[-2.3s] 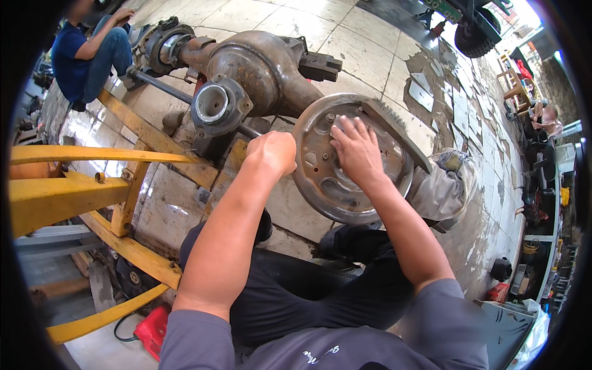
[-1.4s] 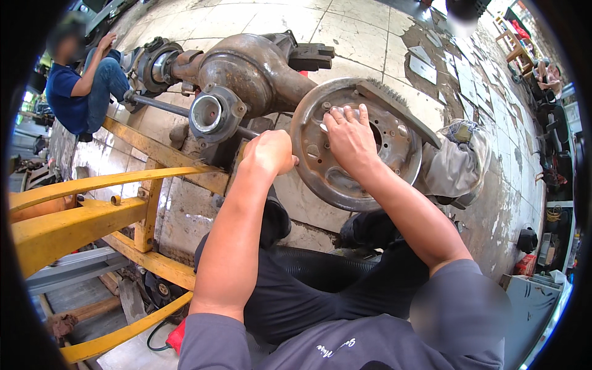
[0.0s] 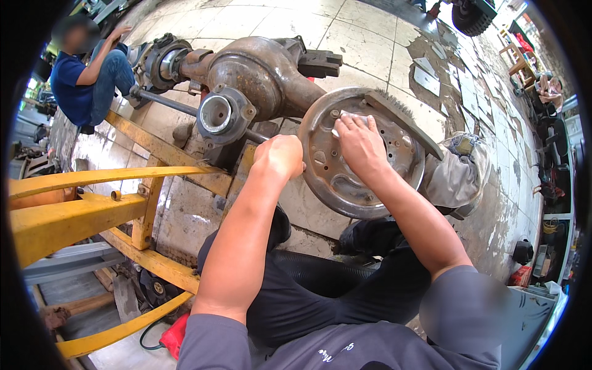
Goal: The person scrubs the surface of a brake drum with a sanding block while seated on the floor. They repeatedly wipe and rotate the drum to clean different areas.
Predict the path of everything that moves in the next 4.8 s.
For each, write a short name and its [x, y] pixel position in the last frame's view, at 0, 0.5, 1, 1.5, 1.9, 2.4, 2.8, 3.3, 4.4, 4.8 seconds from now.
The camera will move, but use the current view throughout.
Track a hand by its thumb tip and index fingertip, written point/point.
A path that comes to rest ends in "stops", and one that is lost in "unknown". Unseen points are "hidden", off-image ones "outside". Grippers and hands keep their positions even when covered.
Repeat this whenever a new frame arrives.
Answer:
red sandpaper piece with white backing: [350, 122] [352, 120] [351, 189] [362, 179] stops
wooden-handled wire brush: [403, 120] [403, 120] [403, 120] [399, 113] [362, 125] [378, 120] [387, 111] [399, 98] [408, 136] [408, 136]
grey cloth rag: [458, 174] [458, 174] [458, 174] [458, 174] [458, 174] [458, 174] [458, 174] [458, 174] [481, 167] [482, 136]
left hand: [302, 168]/[289, 159] [303, 167]/[290, 158] [303, 164]/[289, 155] [304, 164]/[292, 154] [306, 163]/[291, 153] [304, 164]/[278, 156] [302, 164]/[274, 165] [300, 167]/[273, 161] [302, 163]/[285, 149] [301, 166]/[283, 152]
right hand: [345, 136]/[341, 120] [350, 132]/[347, 123] [353, 168]/[354, 148] [418, 138]/[424, 113] [383, 146]/[383, 123] [397, 137]/[396, 118] [400, 128]/[401, 114] [412, 125]/[415, 109] [523, 133]/[522, 132] [544, 97]/[537, 91]

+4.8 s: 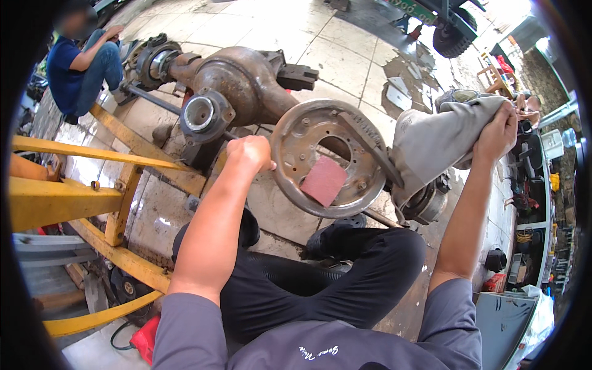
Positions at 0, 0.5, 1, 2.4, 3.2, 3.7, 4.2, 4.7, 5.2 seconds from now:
grey cloth rag: [442, 141] [494, 167] [491, 140] [359, 143] [370, 131] [381, 138] stops
left hand: [274, 167]/[258, 154] [273, 166]/[262, 157] [270, 164]/[263, 154] [270, 162]/[271, 159] [273, 165]/[267, 161] stops
right hand: [508, 105]/[502, 101] [570, 165]/[567, 165] [542, 58]/[537, 55] [309, 135]/[300, 126] [330, 114]/[323, 107] [326, 135]/[318, 123] [330, 135]/[319, 127] [336, 131]/[329, 122] [339, 128]/[330, 123]

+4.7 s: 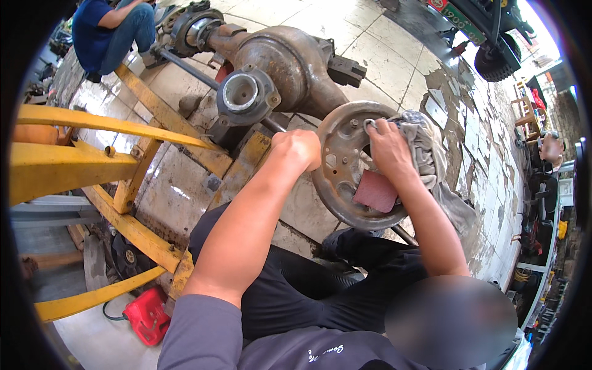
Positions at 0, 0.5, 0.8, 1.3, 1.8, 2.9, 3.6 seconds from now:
grey cloth rag: [427, 163] [430, 162] [430, 161] [439, 170] [425, 165] [467, 178] [455, 219]
left hand: [306, 161]/[302, 157] [306, 159]/[302, 157] [305, 159]/[302, 158] [306, 159]/[303, 156] [305, 159]/[303, 157] [313, 162]/[304, 150] [301, 161]/[290, 153]
right hand: [378, 139]/[372, 127] [382, 136]/[374, 129] [376, 134]/[368, 126] [396, 133]/[390, 124] [352, 147]/[340, 135] [525, 164]/[522, 147] [457, 189]/[458, 197]

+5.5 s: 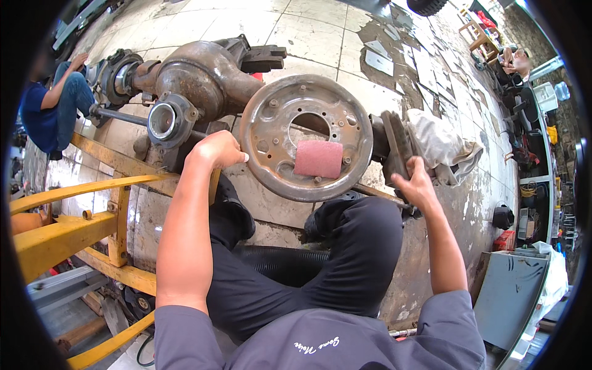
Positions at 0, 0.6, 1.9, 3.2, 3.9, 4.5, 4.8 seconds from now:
red sandpaper piece with white backing: [319, 159] [323, 161] [275, 118] [277, 132] [279, 132] [275, 128] [275, 133]
left hand: [244, 160]/[236, 154] [251, 160]/[240, 155] [251, 158]/[240, 156] [219, 153]/[215, 149] [228, 151]/[221, 150] [229, 154]/[220, 153] [228, 158]/[219, 156]
right hand: [394, 177]/[410, 164] [336, 149]/[337, 138] [288, 133]/[277, 117] [279, 146]/[274, 127] [279, 147]/[272, 128] [277, 142]/[270, 124] [276, 147]/[266, 130]

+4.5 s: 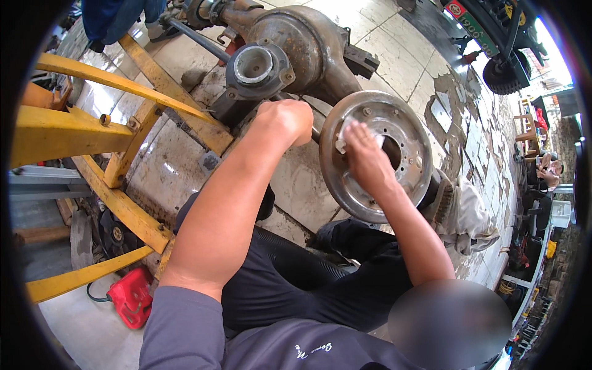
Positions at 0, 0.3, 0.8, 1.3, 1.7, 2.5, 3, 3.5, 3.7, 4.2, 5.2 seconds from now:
red sandpaper piece with white backing: [353, 135] [351, 140] [355, 136] [365, 128] [351, 137] [369, 126] [368, 128] [363, 130] [367, 123] [362, 131] [355, 136]
right hand: [349, 148]/[350, 129] [346, 152]/[344, 131] [344, 150]/[343, 130] [353, 146]/[348, 125] [343, 154]/[343, 134] [355, 146]/[352, 127] [356, 148]/[354, 132] [360, 149]/[355, 132] [371, 139]/[369, 125] [353, 150]/[353, 131] [350, 148]/[347, 130]

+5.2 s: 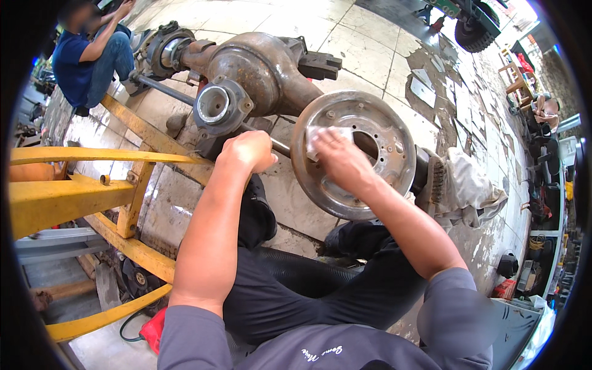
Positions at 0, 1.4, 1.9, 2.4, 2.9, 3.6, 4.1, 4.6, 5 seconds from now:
red sandpaper piece with white backing: [326, 140] [322, 139] [337, 115] [339, 141] [330, 138] [331, 134] stops
right hand: [324, 153]/[317, 136] [324, 151]/[318, 134] [343, 135]/[339, 124] [337, 154]/[335, 132] [317, 146]/[319, 128] [323, 147]/[322, 128] stops

